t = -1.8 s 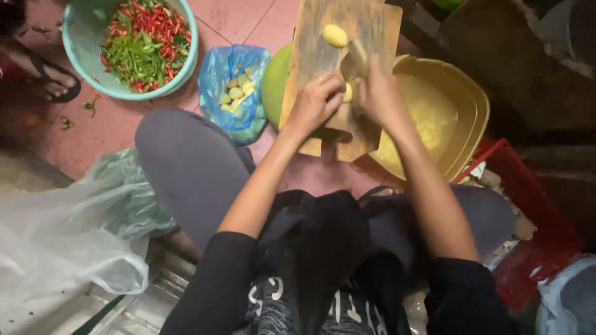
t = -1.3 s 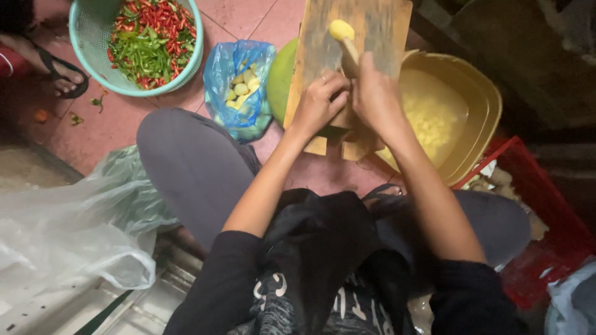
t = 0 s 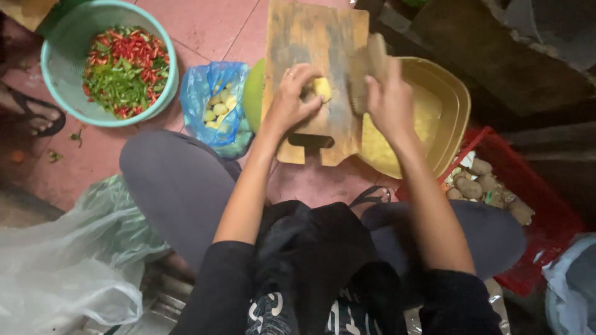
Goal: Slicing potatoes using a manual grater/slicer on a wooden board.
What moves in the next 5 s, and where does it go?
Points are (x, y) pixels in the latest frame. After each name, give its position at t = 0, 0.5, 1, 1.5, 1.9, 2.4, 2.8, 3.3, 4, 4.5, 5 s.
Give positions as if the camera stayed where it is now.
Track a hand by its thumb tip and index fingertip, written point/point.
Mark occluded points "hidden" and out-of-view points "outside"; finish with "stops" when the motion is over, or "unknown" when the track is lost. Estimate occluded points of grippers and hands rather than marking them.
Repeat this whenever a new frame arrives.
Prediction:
crinkle cutter with wooden handle: (369, 71) (321, 57) (392, 69) (359, 81) (354, 76) (344, 72) (347, 74) (334, 71) (493, 105) (497, 103) (458, 76)
peeled potato half: (321, 88) (327, 93) (332, 97) (336, 99) (337, 97) (335, 100) (332, 99) (330, 97) hidden hidden hidden
left hand: (320, 97)/(319, 75) (323, 93)/(322, 85) (320, 102)/(341, 89) (338, 110)/(331, 91) (337, 106)/(336, 88) (336, 105)/(335, 90) (325, 108)/(326, 99) (332, 107)/(330, 86) (299, 53)/(307, 46) (256, 130)/(249, 110) (213, 92)/(233, 90)
right hand: (369, 77)/(382, 62) (327, 74)/(334, 63) (395, 62)/(408, 44) (361, 91)/(372, 74) (358, 92)/(367, 74) (349, 85)/(356, 68) (348, 85)/(358, 73) (342, 90)/(348, 81) (507, 105)/(510, 107) (498, 89)/(492, 96) (463, 80)/(474, 65)

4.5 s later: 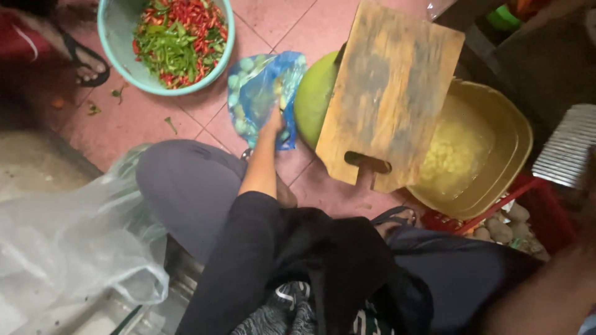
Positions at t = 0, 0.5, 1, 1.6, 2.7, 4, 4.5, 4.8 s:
crinkle cutter with wooden handle: (570, 147) (547, 116) (513, 103) (543, 108) (415, 62) (382, 105) (435, 98) (416, 90)
small round peeled potato: hidden (269, 84) (405, 91) (411, 96) hidden hidden (393, 117) (392, 120)
left hand: (284, 117)/(279, 95) (255, 78)/(275, 78) (406, 103)/(407, 79) (406, 106)/(409, 89) (401, 98)/(403, 92) (380, 56)/(382, 41) (393, 124)/(391, 110) (389, 119)/(392, 112)
right hand: (577, 133)/(565, 137) (553, 123)/(569, 109) (518, 107)/(536, 98) (542, 108)/(568, 99) (413, 86)/(428, 72) (401, 120)/(403, 106) (441, 97)/(458, 87) (417, 97)/(434, 90)

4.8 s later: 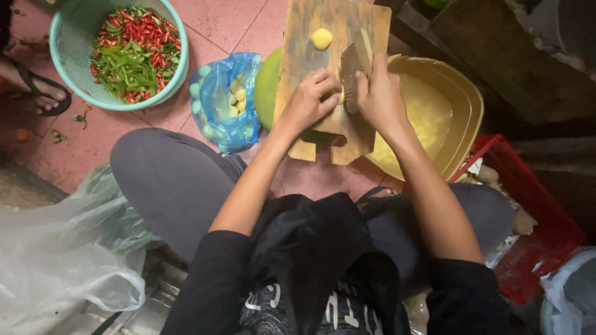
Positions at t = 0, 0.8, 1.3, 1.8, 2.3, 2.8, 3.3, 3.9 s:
crinkle cutter with wooden handle: (357, 65) (385, 49) (349, 61) (373, 62) (527, 85) (357, 67) (327, 56) (376, 52)
small round peeled potato: (340, 97) (333, 89) (338, 90) (359, 91) hidden hidden hidden hidden
round peeled potato half: (321, 38) (321, 38) (321, 38) (321, 38) (327, 61) (332, 82) (336, 82) (342, 81)
left hand: (337, 96)/(337, 89) (342, 102)/(329, 82) (339, 96)/(337, 84) (356, 100)/(360, 82) (349, 28)/(361, 8) (330, 81)/(328, 77) (324, 85)/(325, 78) (337, 92)/(338, 61)
right hand: (359, 72)/(373, 63) (389, 46)/(400, 41) (355, 71)/(364, 57) (373, 76)/(385, 61) (512, 99)/(536, 85) (365, 67)/(379, 53) (333, 76)/(339, 63) (382, 55)/(394, 35)

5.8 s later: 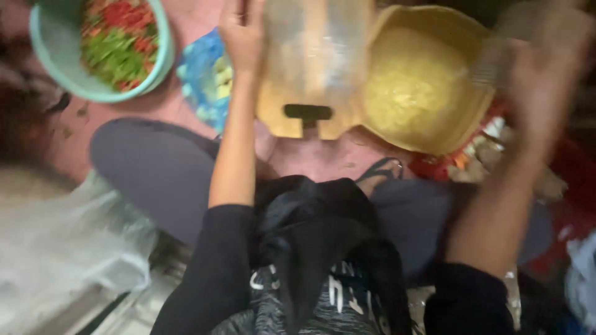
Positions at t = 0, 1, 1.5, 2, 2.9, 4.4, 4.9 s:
crinkle cutter with wooden handle: (517, 47) hidden hidden (466, 16) (290, 12) (389, 18) (312, 34)
oval peeled potato: hidden hidden (198, 58) (278, 33) (288, 53) (280, 28) (292, 68)
left hand: (260, 9)/(259, 4) (232, 105)/(226, 94) (176, 58)/(197, 46) (281, 46)/(269, 15) (287, 55)/(286, 49) (291, 33)/(276, 5) (283, 65)/(281, 67)

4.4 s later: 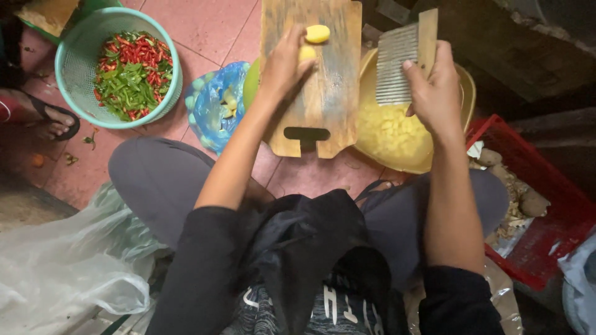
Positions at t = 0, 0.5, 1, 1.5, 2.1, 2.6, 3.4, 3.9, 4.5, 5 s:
crinkle cutter with wooden handle: (406, 58) (335, 63) (337, 53) (326, 49) (354, 42) (339, 56) (319, 52) (308, 58) (442, 80) (483, 67)
oval peeled potato: (306, 55) (312, 91) (318, 89) (314, 95) (311, 84) (311, 83) (313, 85) (307, 92) hidden hidden
left hand: (316, 60)/(306, 35) (304, 87)/(302, 88) (312, 91)/(311, 85) (314, 88)/(313, 84) (318, 96)/(307, 73) (306, 93)/(301, 74) (309, 97)/(308, 88) (309, 101)/(305, 84) (417, 96)/(422, 79) (321, 39)/(323, 28)
right hand: (405, 62)/(417, 51) (339, 68)/(351, 52) (339, 57)/(352, 46) (326, 63)/(337, 52) (357, 44)/(368, 34) (347, 60)/(355, 43) (326, 65)/(335, 55) (316, 74)/(321, 56) (438, 95)/(450, 77) (485, 83)/(500, 64)

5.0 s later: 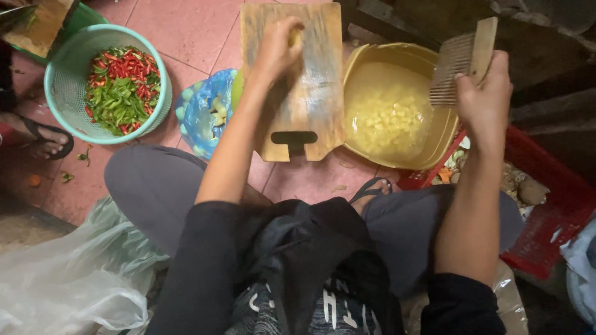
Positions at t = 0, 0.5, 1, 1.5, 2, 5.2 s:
crinkle cutter with wooden handle: (462, 63) (328, 59) (292, 53) (333, 44) (319, 59) hidden
ridged peeled potato half: (295, 37) (303, 86) (304, 85) (305, 85) (301, 86) hidden
left hand: (302, 43)/(304, 33) (298, 87)/(298, 79) (297, 89)/(297, 82) (293, 85)/(306, 69) (299, 97)/(292, 81) (219, 117)/(208, 116)
right hand: (465, 79)/(479, 59) (332, 65)/(340, 46) (302, 73)/(305, 58) (337, 52)/(345, 42) (324, 64)/(333, 51) unknown

